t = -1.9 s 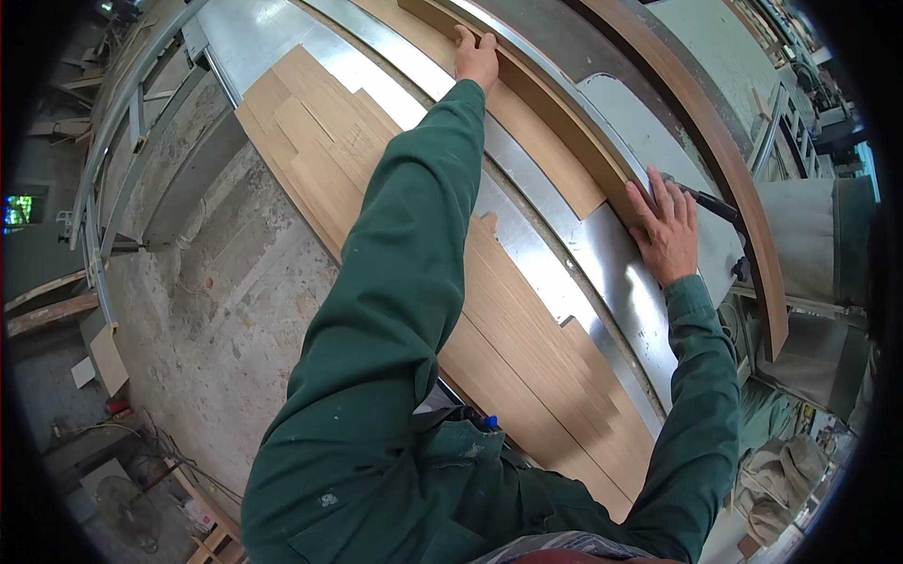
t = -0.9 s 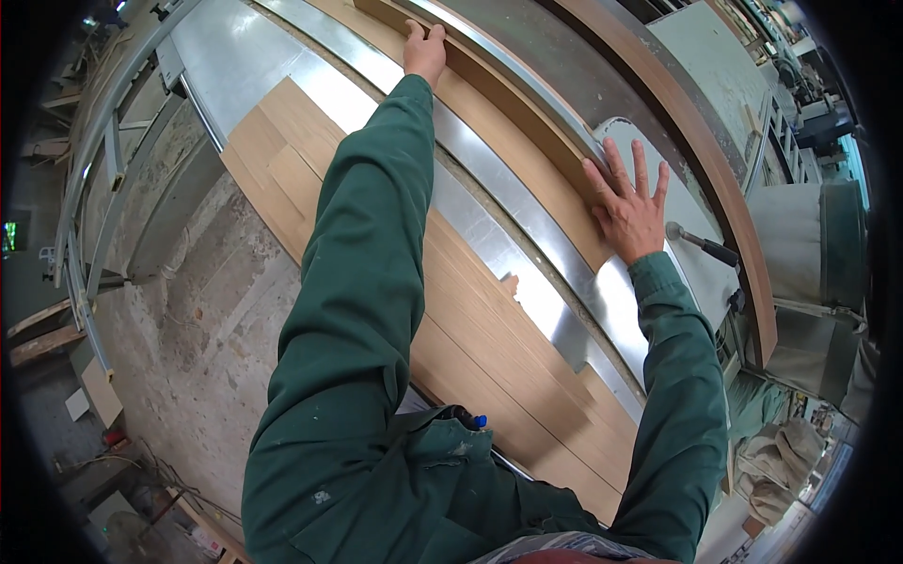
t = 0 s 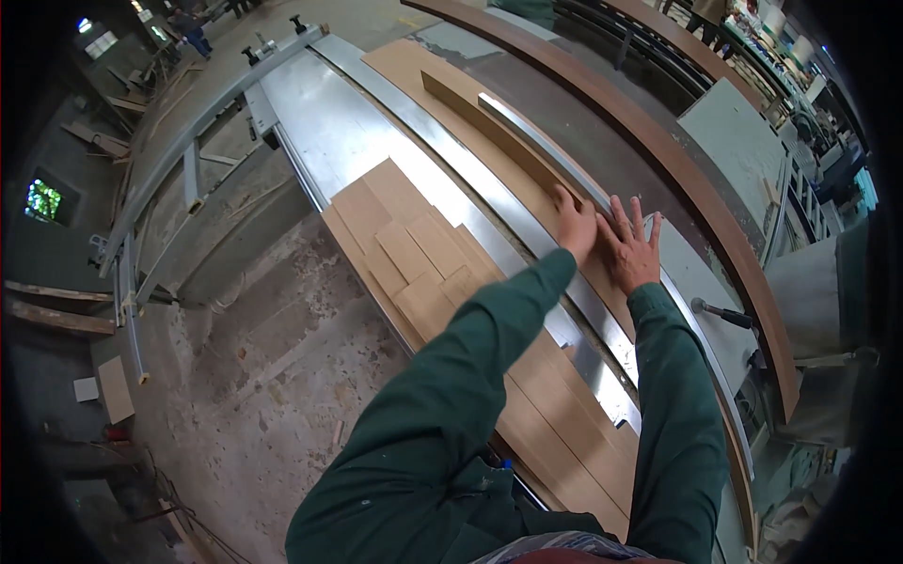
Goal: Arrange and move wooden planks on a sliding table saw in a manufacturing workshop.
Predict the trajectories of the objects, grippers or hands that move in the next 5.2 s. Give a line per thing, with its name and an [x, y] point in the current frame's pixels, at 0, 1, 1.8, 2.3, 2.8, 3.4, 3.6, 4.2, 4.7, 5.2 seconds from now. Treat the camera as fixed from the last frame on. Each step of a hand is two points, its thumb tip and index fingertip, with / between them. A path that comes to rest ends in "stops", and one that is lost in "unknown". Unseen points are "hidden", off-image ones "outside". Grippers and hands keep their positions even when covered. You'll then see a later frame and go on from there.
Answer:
long light wooden planks held together: [600, 234] [640, 286] [593, 230] [619, 256] [613, 250] [585, 214] [577, 205] [579, 207] [606, 244] [590, 226]
left hand: [587, 197]/[560, 184] [540, 157]/[514, 147] [500, 122]/[475, 117] [523, 148]/[501, 141] [562, 175]/[533, 162] [525, 141]/[498, 132] [517, 133]/[491, 125] [558, 170]/[532, 159] [535, 153]/[509, 141] [514, 135]/[490, 126]
right hand: [617, 254]/[604, 218] [692, 377]/[688, 347] [671, 334]/[661, 296] [660, 317]/[648, 282] [651, 306]/[641, 268] [625, 263]/[605, 225] [617, 249]/[596, 213] [606, 226]/[583, 196] [698, 371]/[689, 343] [691, 366]/[683, 335]

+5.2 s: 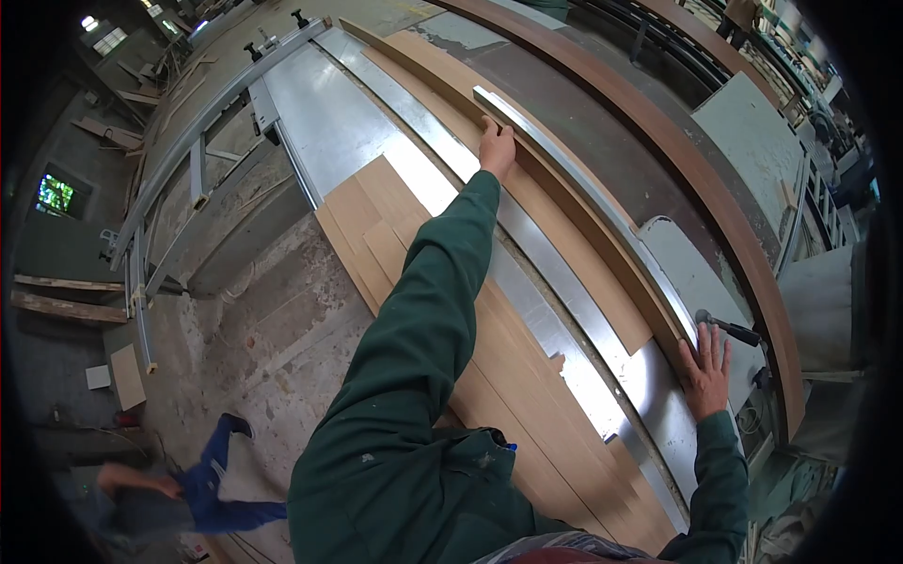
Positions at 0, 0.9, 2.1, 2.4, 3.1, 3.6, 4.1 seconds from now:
long light wooden planks held together: [587, 223] [552, 182] [586, 217] [582, 216] [586, 226] [582, 229] [574, 209]
left hand: [508, 126]/[484, 118] [475, 101]/[453, 94] [575, 183]/[547, 171] [566, 179]/[537, 168] [529, 159]/[521, 151] [572, 194]/[542, 177] [564, 179]/[532, 163]
right hand: [691, 374]/[683, 340] [670, 335]/[657, 299] [655, 305]/[635, 262] [652, 294]/[628, 254] [609, 254]/[597, 227] [649, 300]/[631, 267] unknown

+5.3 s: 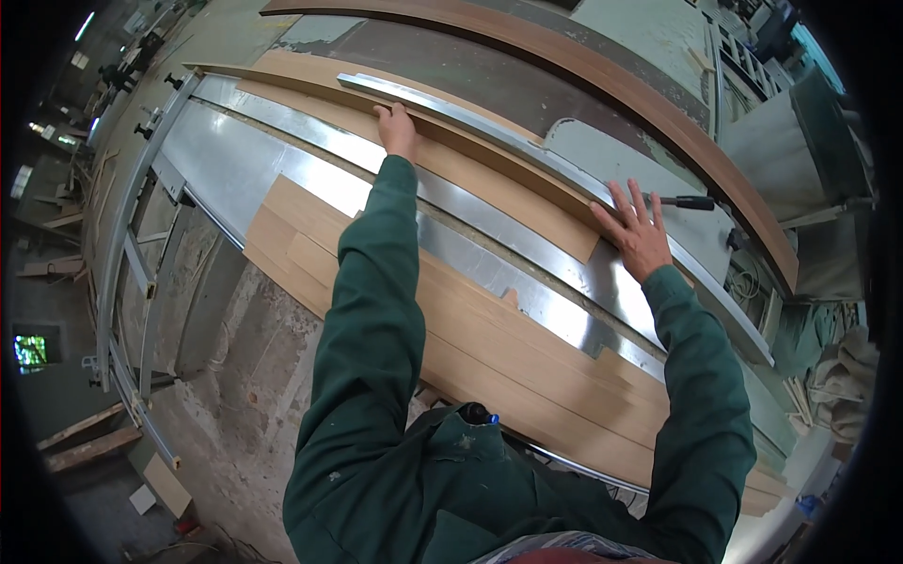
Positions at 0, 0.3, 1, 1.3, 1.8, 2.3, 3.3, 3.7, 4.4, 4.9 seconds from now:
long light wooden planks held together: [430, 130] [455, 135] [477, 145] [456, 134] [436, 125] [416, 114] [405, 110] [396, 103] [367, 100] [339, 91]
left hand: [422, 104]/[400, 107] [532, 161]/[492, 153] [528, 155]/[486, 146] [516, 149]/[475, 142] [482, 130]/[444, 127] [444, 110]/[409, 110] [514, 138]/[472, 133] [482, 124]/[444, 123] [438, 106]/[406, 110] [410, 94]/[380, 98]
right hand: [644, 240]/[606, 210] [629, 230]/[596, 202] [679, 292]/[670, 262] [659, 263]/[644, 237] [648, 251]/[627, 225] [618, 219]/[587, 194] [577, 188]/[544, 160] [548, 174]/[511, 146] [505, 145]/[464, 122] [469, 125]/[431, 106]

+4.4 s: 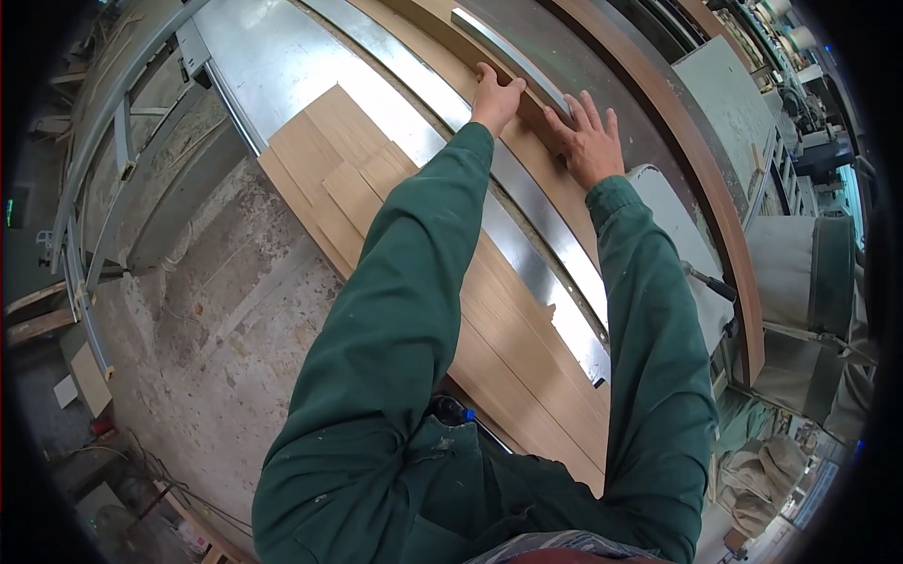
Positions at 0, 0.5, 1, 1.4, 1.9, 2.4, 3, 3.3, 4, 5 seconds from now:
long light wooden planks held together: [451, 39] [424, 21] outside [404, 15] [387, 151] [286, 307] [317, 318] [349, 395] [330, 554] outside
left hand: [524, 80]/[481, 67] [495, 53]/[455, 43] [505, 31]/[460, 15] [538, 114]/[491, 79] [469, 415]/[493, 386] [322, 525]/[312, 497] [353, 524]/[335, 502] [387, 543]/[370, 528] outside outside
right hand: [576, 149]/[547, 110] [549, 114]/[519, 77] [531, 78]/[536, 55] [571, 179]/[585, 155] [493, 474]/[476, 455] [346, 459]/[341, 431] [313, 489]/[319, 494] [279, 337]/[290, 334] [239, 480]/[248, 483] [115, 434]/[112, 427]

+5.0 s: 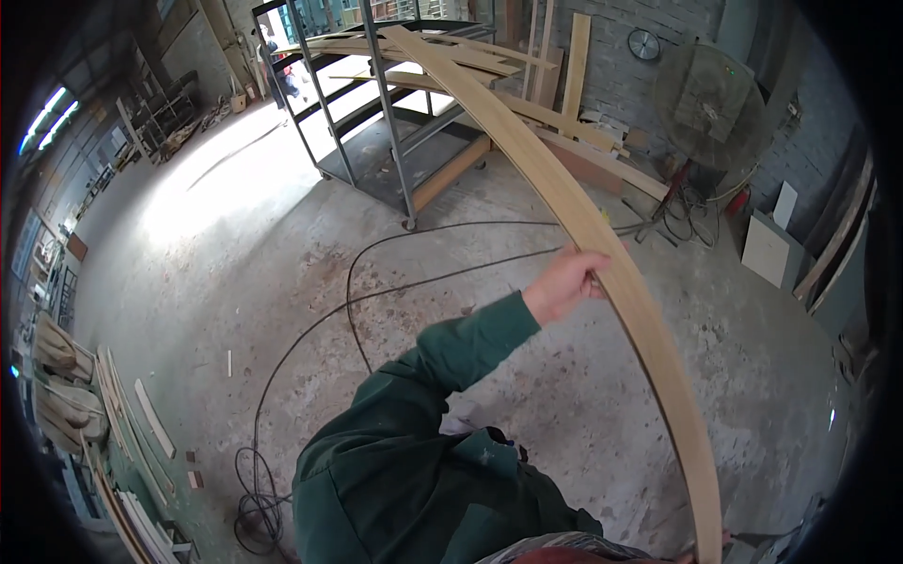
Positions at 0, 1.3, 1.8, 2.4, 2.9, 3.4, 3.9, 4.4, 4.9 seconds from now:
long light wooden planks held together: [586, 233] [533, 97] [449, 56] [423, 64] [423, 64] hidden hidden hidden hidden
left hand: [606, 262]/[621, 248] [543, 66]/[540, 61] [457, 137]/[451, 128] [472, 342]/[461, 349] [447, 381]/[431, 388] [377, 381]/[372, 394] [373, 467]/[374, 479] outside outside
right hand: [730, 563]/[738, 551] [656, 102]/[652, 89] [526, 53]/[533, 44] [442, 245]/[435, 241] [361, 310]/[360, 314] [291, 362]/[292, 366] [314, 466]/[316, 471] [312, 561]/[314, 563] outside

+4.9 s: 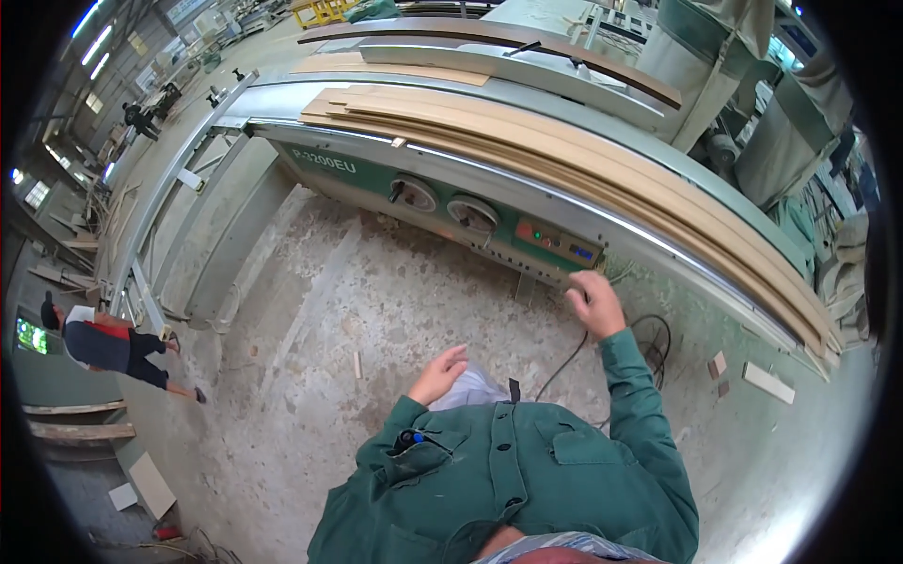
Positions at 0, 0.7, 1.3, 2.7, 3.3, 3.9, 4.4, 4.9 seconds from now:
light wooden planks, short and long held together: [564, 155] [482, 132] [483, 123] [551, 97] [575, 90] [555, 94] [558, 87] [552, 98]
left hand: [466, 364]/[466, 345] [457, 151]/[454, 156] [450, 142]/[449, 149] [431, 113]/[429, 115] [458, 100]/[454, 101] [471, 83]/[486, 75] [488, 68]/[496, 57] [460, 89]/[471, 85]
right hand: [571, 295]/[575, 279] [616, 215]/[623, 183] [630, 219]/[613, 193] [678, 203]/[659, 162] [692, 179]/[672, 143] [694, 193]/[679, 166] [701, 188]/[686, 156] [703, 191]/[685, 167]

